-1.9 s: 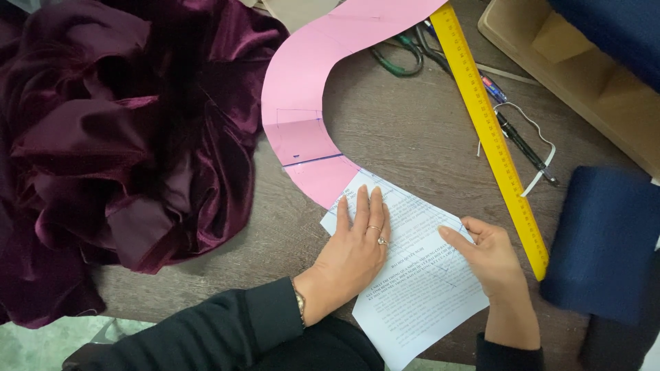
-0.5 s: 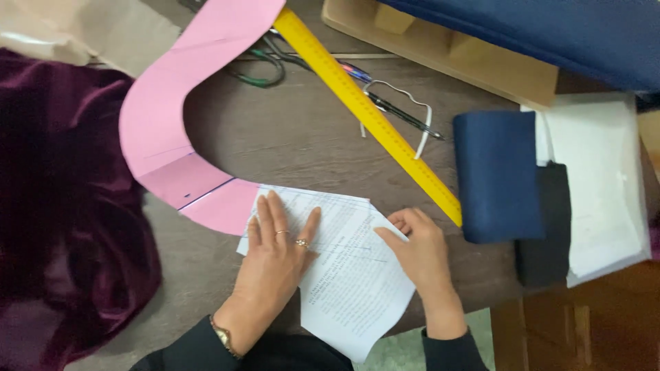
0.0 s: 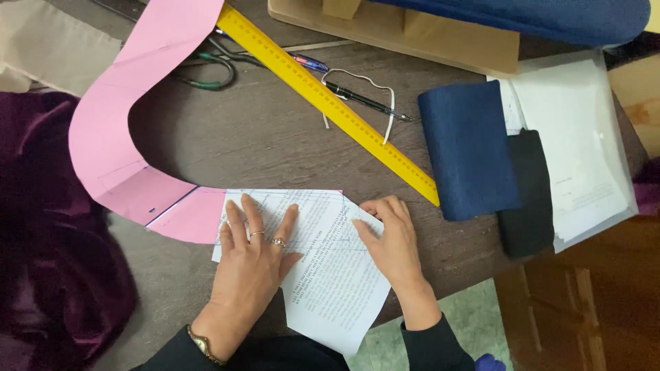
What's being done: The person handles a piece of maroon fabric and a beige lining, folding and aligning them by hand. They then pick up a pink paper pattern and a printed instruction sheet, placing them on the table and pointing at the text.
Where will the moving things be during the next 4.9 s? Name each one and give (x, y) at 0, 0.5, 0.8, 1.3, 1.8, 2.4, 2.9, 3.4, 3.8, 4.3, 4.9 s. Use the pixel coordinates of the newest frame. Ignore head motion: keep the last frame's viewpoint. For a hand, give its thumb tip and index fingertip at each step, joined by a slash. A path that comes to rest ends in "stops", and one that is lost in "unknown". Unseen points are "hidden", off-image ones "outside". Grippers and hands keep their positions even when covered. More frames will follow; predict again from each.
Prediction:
left hand: (298, 254)/(291, 206) (301, 257)/(301, 207) (302, 258)/(304, 207) (305, 257)/(306, 205) (304, 256)/(306, 206) (304, 256)/(306, 205) (305, 258)/(304, 205) (304, 257)/(304, 205) (305, 257)/(304, 205) (311, 260)/(311, 203) (308, 264)/(331, 208)
right hand: (357, 222)/(361, 211) (358, 221)/(364, 204) (349, 228)/(338, 209) (350, 236)/(344, 219) (355, 205)/(361, 205) (341, 196)/(349, 209) (342, 197)/(350, 208) (343, 198)/(352, 209) (342, 197)/(351, 207) (341, 198)/(351, 206) (348, 209)/(356, 208)

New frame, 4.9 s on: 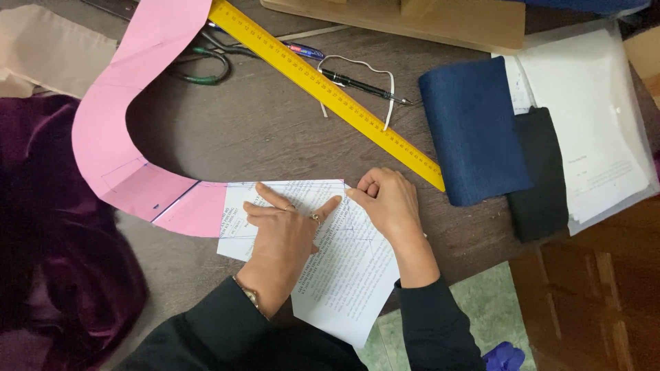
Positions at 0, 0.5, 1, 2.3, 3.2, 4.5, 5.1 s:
right hand: (352, 195)/(360, 195) (365, 212)/(376, 205) (364, 214)/(376, 208) (364, 214)/(375, 208) (364, 214)/(375, 208) (367, 208)/(374, 206) (368, 207)/(372, 206)

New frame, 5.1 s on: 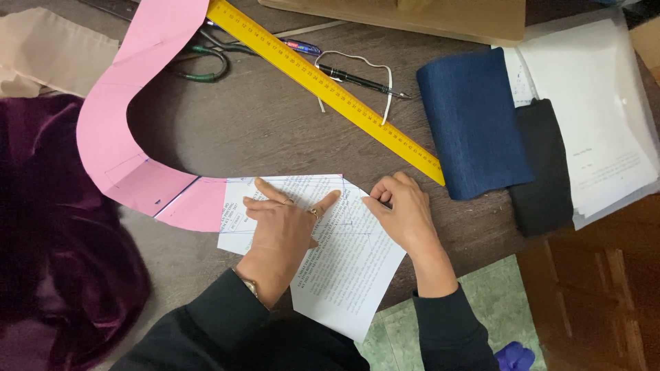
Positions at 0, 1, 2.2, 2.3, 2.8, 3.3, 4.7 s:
left hand: (314, 245)/(332, 189) (314, 245)/(334, 188) (310, 243)/(331, 189) (310, 243)/(329, 191) (311, 246)/(331, 192) (312, 249)/(313, 190) (266, 243)/(280, 205)
right hand: (367, 201)/(372, 201) (368, 201)/(373, 200) (358, 198)/(373, 198) (354, 198)/(369, 200) (339, 206)/(329, 192) (329, 231)/(324, 204) (328, 246)/(317, 214)

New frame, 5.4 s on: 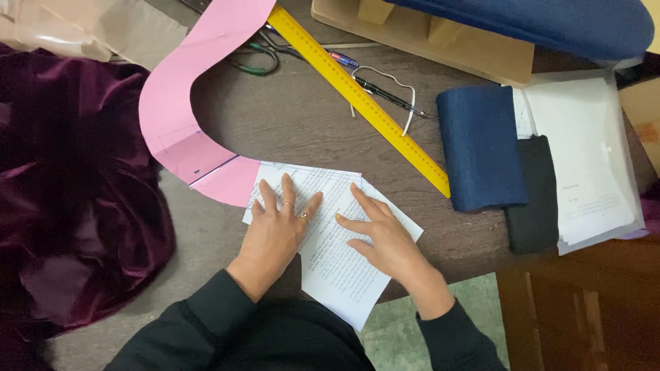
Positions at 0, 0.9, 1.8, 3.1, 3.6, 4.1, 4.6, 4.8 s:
left hand: (291, 226)/(316, 194) (322, 232)/(328, 193) stops

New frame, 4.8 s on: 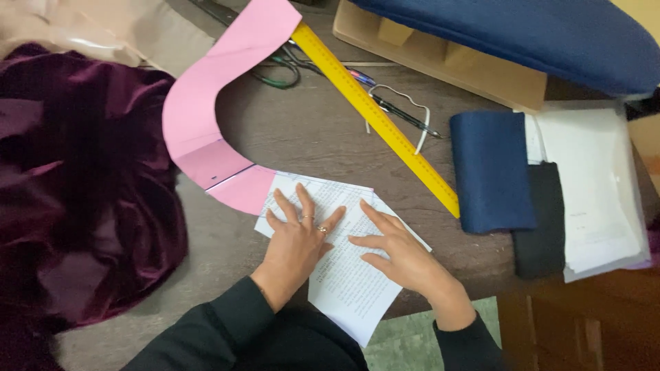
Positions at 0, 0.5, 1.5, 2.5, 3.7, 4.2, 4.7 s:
left hand: (331, 246)/(343, 208) (332, 246)/(343, 203) (335, 248)/(343, 203) (333, 244)/(345, 203) (325, 237)/(320, 190) (324, 236)/(320, 190) (324, 236)/(307, 183)

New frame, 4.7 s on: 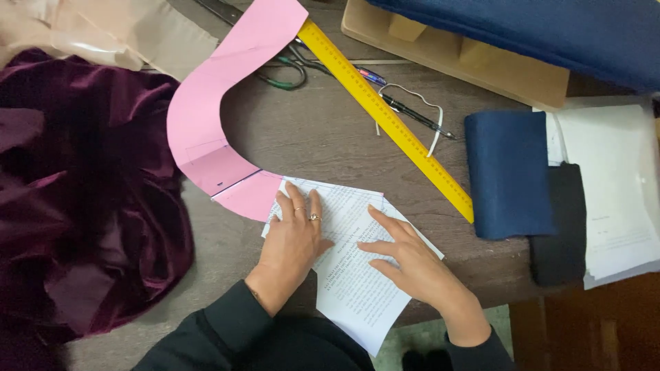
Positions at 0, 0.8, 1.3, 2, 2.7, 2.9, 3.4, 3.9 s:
left hand: (331, 243)/(313, 189) (328, 239)/(315, 190) (316, 234)/(326, 197) (305, 238)/(326, 201) (317, 234)/(327, 200) (329, 236)/(335, 198) (343, 235)/(349, 195) (347, 236)/(353, 193)
right hand: (373, 264)/(355, 248) (373, 264)/(357, 247) (375, 264)/(361, 250) (373, 266)/(359, 251) (373, 265)/(358, 251) (375, 264)/(360, 250) (376, 266)/(363, 252) (395, 206)/(398, 202)

